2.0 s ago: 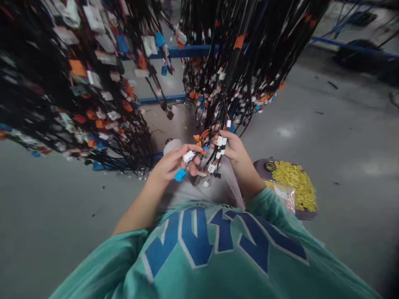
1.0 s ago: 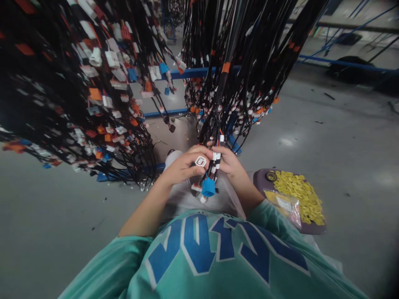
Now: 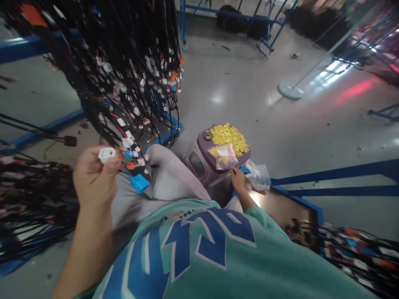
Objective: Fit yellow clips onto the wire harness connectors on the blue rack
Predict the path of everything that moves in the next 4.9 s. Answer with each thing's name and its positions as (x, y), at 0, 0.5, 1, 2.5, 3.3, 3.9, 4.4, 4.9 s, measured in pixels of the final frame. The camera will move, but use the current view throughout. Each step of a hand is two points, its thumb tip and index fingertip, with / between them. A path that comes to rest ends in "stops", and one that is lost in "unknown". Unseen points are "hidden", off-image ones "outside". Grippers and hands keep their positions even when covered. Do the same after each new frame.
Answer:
black wire harness with connectors: (118, 133) (127, 138) (106, 141) (78, 154) (80, 151) (81, 152) (86, 151) (90, 147)
small yellow clip: hidden hidden hidden hidden (119, 177) (124, 178) (130, 179) hidden
left hand: (122, 159)/(110, 152) (129, 161)/(115, 154) (127, 171)/(133, 161) (108, 192)/(127, 174) (118, 187)/(125, 171) (120, 188)/(129, 173) (128, 189)/(134, 177) (117, 168)/(120, 161)
right hand: (232, 171)/(229, 170) (229, 166)/(228, 167) (226, 174)/(226, 175) (127, 167)/(126, 170) (123, 175)/(120, 181) (122, 179)/(120, 171) (127, 180)/(128, 171) (130, 171)/(129, 161)

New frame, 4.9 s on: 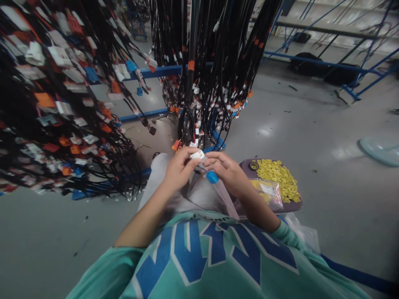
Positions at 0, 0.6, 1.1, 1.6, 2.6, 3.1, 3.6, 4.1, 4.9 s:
black wire harness with connectors: (192, 138) (190, 137) (192, 136) (203, 135) (194, 138) (192, 136) (193, 139) stops
left hand: (201, 159)/(201, 154) (206, 178)/(194, 164) (206, 174)/(203, 165) (208, 166)/(207, 158) (205, 173)/(203, 163) (203, 177)/(206, 165) (205, 180)/(207, 172) (206, 180)/(208, 172) (206, 184)/(208, 177)
right hand: (211, 164)/(206, 157) (207, 170)/(206, 168) (215, 172)/(211, 173) (274, 209)/(272, 206) unknown

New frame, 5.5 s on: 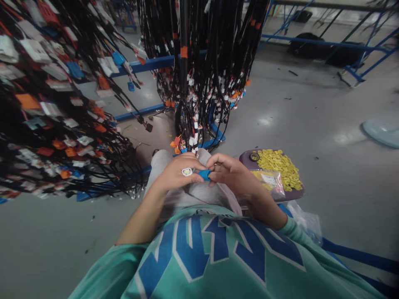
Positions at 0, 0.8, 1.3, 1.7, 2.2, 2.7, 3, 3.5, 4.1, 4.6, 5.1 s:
black wire harness with connectors: (190, 133) (188, 134) (182, 141) (183, 141) (182, 139) (174, 138) (181, 138) (182, 136) (187, 133) stops
left hand: (207, 182)/(206, 175) (215, 192)/(213, 181) (153, 166)/(161, 157) (138, 155)/(152, 151) (119, 145)/(140, 149) (176, 179)/(184, 171) (207, 186)/(207, 175) (218, 184)/(215, 174) (214, 176)/(209, 169) (218, 184)/(214, 174) (205, 187)/(205, 174)
right hand: (207, 175)/(208, 169) (209, 153)/(207, 151) (185, 144)/(186, 150) (193, 136)/(191, 145) (189, 147)/(185, 151) unknown

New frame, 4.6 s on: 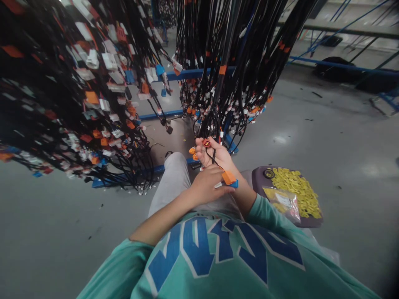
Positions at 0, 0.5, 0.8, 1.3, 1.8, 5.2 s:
black wire harness with connectors: (212, 137) (213, 139) (213, 137) (204, 148) (201, 140) hidden
left hand: (236, 191)/(232, 181) (221, 192)/(222, 180) (206, 169)/(207, 163) (190, 141)/(207, 148) (191, 162)/(196, 161) unknown
right hand: (208, 139)/(201, 139) (214, 141)/(209, 142) (210, 142)/(208, 144) (214, 170)/(200, 170) (222, 173)/(197, 178) (354, 49)/(342, 27)

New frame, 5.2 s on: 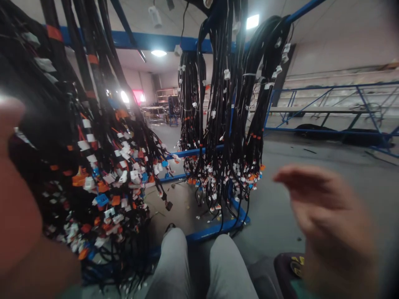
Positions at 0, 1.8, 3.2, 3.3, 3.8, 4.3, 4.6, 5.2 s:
black wire harness with connectors: hidden hidden hidden hidden (201, 161) (193, 177) (184, 185) (189, 196)

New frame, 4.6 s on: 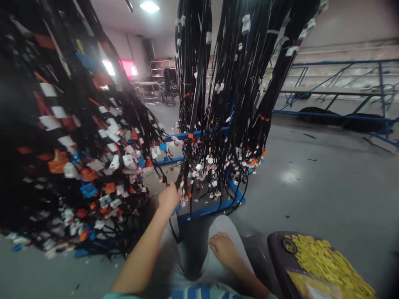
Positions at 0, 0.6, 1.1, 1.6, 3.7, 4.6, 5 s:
black wire harness with connectors: (184, 170) (192, 187) (191, 189) (201, 190) (209, 199) (221, 195) (221, 192)
left hand: (179, 189)/(177, 188) (186, 217)/(184, 220) (179, 226)/(179, 232) (190, 208)/(186, 207) (215, 223)/(213, 225) (220, 210)/(227, 216) (216, 210)/(224, 214)
right hand: (212, 245)/(207, 247) (214, 214)/(211, 206) (201, 202)/(190, 192) (213, 209)/(200, 200) (232, 210)/(222, 198) outside outside

